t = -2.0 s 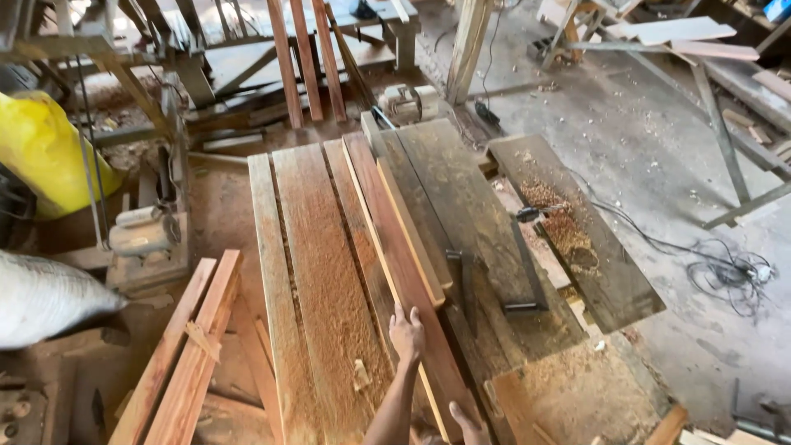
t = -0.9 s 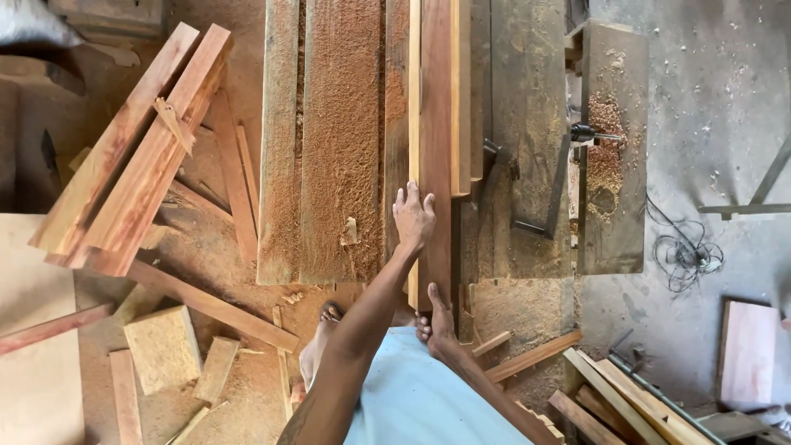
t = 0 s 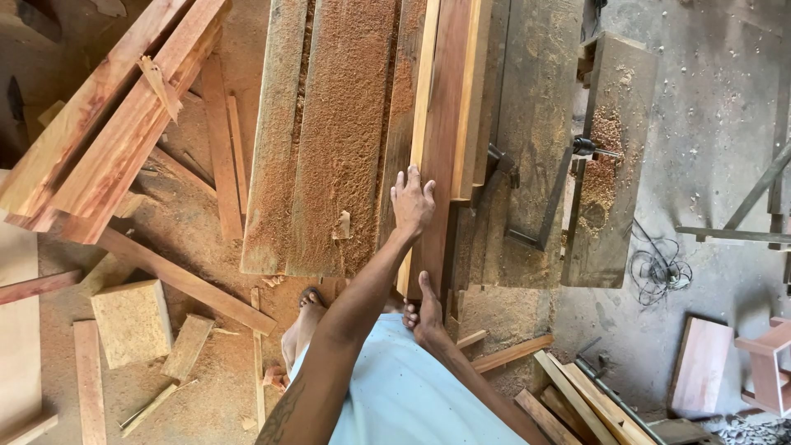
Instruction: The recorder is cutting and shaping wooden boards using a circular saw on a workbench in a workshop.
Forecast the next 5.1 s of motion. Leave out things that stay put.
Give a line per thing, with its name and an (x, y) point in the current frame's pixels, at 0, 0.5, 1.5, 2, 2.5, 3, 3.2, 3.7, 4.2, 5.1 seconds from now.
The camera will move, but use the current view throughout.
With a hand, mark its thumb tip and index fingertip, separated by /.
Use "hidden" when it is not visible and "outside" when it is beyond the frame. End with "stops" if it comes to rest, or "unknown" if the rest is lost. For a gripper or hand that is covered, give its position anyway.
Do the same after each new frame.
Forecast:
left hand: (432, 182)/(411, 164) (432, 178)/(412, 160) (432, 189)/(413, 173) (434, 183)/(414, 167) (436, 177)/(417, 160) (420, 239)/(407, 196) (407, 256)/(408, 204) (415, 257)/(411, 201) (417, 253)/(411, 196) (417, 247)/(412, 189)
right hand: (427, 275)/(410, 301) (426, 271)/(414, 287) (433, 255)/(419, 281) (435, 246)/(422, 266) (435, 240)/(419, 265) (429, 231)/(413, 254) (426, 237)/(407, 259) (429, 246)/(434, 206) (440, 249)/(435, 202) (434, 243)/(436, 193)

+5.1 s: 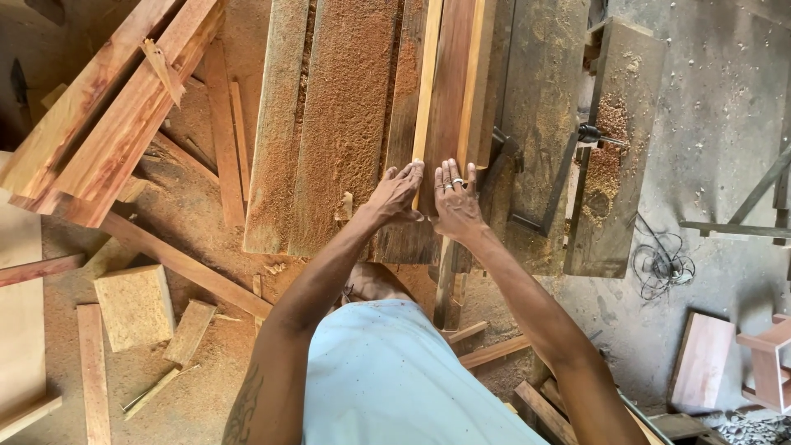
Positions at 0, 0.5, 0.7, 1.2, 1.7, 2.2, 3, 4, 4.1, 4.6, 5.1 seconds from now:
long reddish-brown wooden board with pale edge: (445, 101) (449, 92) (448, 88) (447, 88) (445, 90) (446, 85) (445, 81) (447, 75) stops
left hand: (423, 222)/(419, 163) (425, 212)/(420, 154) (426, 206)/(421, 147) (427, 198)/(420, 136) (420, 187)/(420, 151) (419, 176)/(418, 148) (423, 161)/(419, 137) (258, 169)/(238, 171) stops
right hand: (439, 218)/(443, 166) (441, 207)/(445, 158) (441, 202)/(445, 151) (439, 192)/(444, 141) (440, 189)/(446, 133) (436, 182)/(448, 130) (441, 168)/(449, 116) (447, 160)/(450, 107) (447, 158)/(450, 105) (449, 153)/(452, 101) (452, 144)/(455, 94)

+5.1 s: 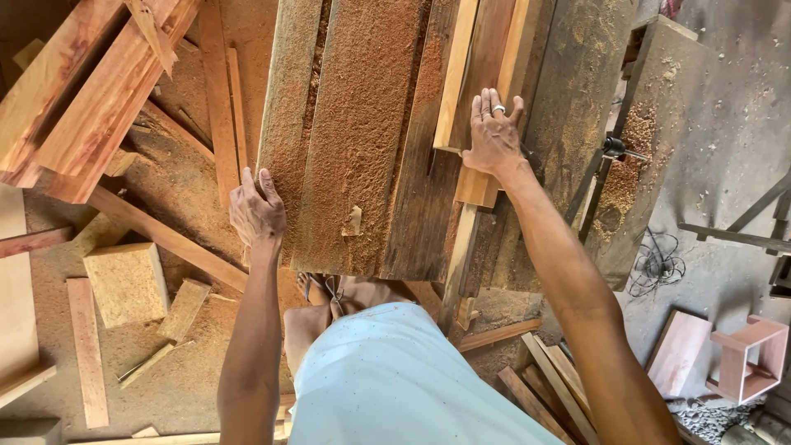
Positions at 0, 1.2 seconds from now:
long reddish-brown wooden board with pale edge: (481, 69) (487, 23)
right hand: (471, 151)/(482, 96) (479, 101)/(489, 39)

